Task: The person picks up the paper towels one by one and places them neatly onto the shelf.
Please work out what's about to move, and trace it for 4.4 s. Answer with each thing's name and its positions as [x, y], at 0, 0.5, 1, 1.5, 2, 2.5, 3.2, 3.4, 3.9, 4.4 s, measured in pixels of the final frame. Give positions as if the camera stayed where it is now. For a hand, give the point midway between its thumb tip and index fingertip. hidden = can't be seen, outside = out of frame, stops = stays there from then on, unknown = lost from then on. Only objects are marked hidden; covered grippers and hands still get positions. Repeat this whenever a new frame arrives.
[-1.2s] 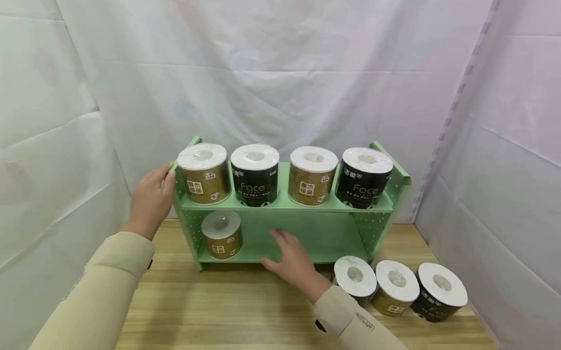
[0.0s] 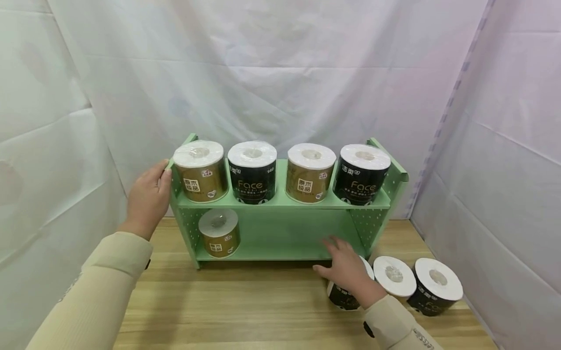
right hand: [318, 255] [335, 254] [340, 262] [341, 268] [342, 273] [344, 274] [344, 273] [344, 273] [342, 273] [336, 270]

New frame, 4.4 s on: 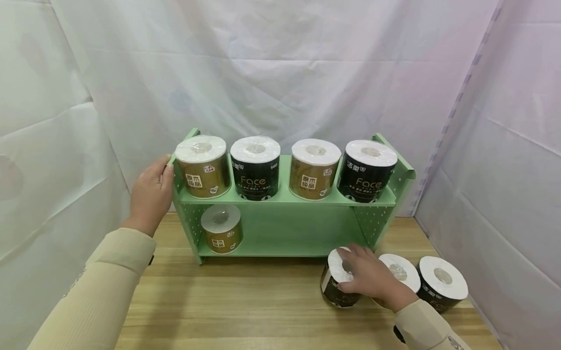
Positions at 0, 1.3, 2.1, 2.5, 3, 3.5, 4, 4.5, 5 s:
black-wrapped paper roll: [343, 278] [318, 256] [303, 245] [294, 239] [285, 235] [277, 232] [271, 231] [267, 230] [264, 230]
right hand: [339, 268] [315, 248] [297, 237] [287, 232] [277, 226] [268, 224] [261, 223] [258, 223] [254, 223]

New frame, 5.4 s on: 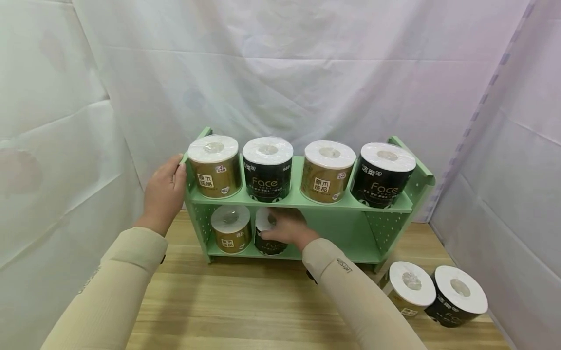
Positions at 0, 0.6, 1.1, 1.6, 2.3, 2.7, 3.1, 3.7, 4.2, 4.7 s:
right hand: [261, 222] [258, 220] [258, 220] [259, 219] [264, 219] [270, 228] [289, 239] [310, 248] [339, 253] [370, 256]

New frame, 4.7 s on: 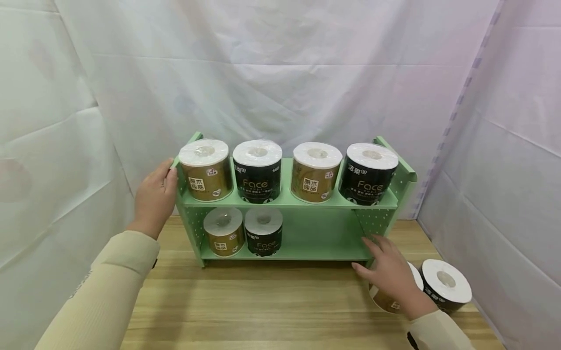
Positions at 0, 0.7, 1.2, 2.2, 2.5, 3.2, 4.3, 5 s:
right hand: [359, 252] [381, 258] [386, 264] [387, 272] [388, 273] [387, 274] [387, 273] [382, 274]

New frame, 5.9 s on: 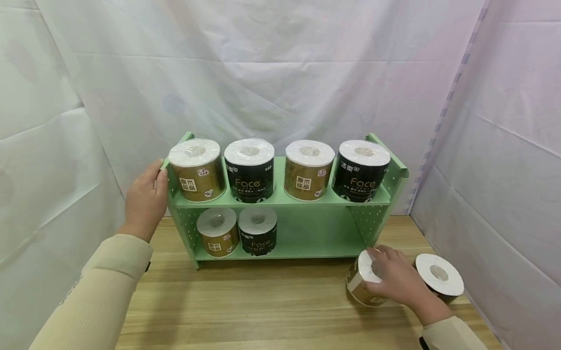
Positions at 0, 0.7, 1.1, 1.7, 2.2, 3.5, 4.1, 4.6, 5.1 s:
gold-wrapped paper roll: [370, 277] [358, 269] [351, 262] [341, 252] [333, 246] [309, 232] [304, 231] stops
right hand: [366, 267] [357, 259] [349, 254] [338, 243] [328, 238] [302, 228] [296, 228] [292, 225] [291, 225]

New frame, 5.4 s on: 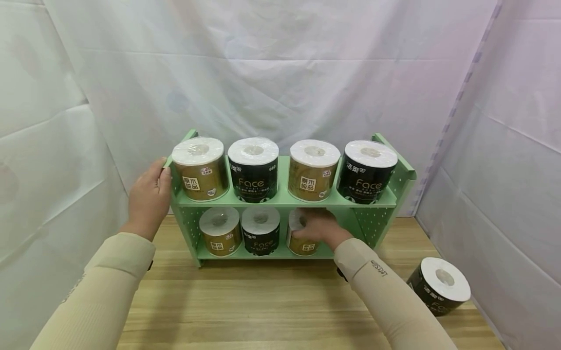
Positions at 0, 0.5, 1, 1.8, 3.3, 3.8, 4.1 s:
right hand: [295, 226] [294, 222] [293, 220] [294, 221] [303, 244] [315, 255] [327, 260]

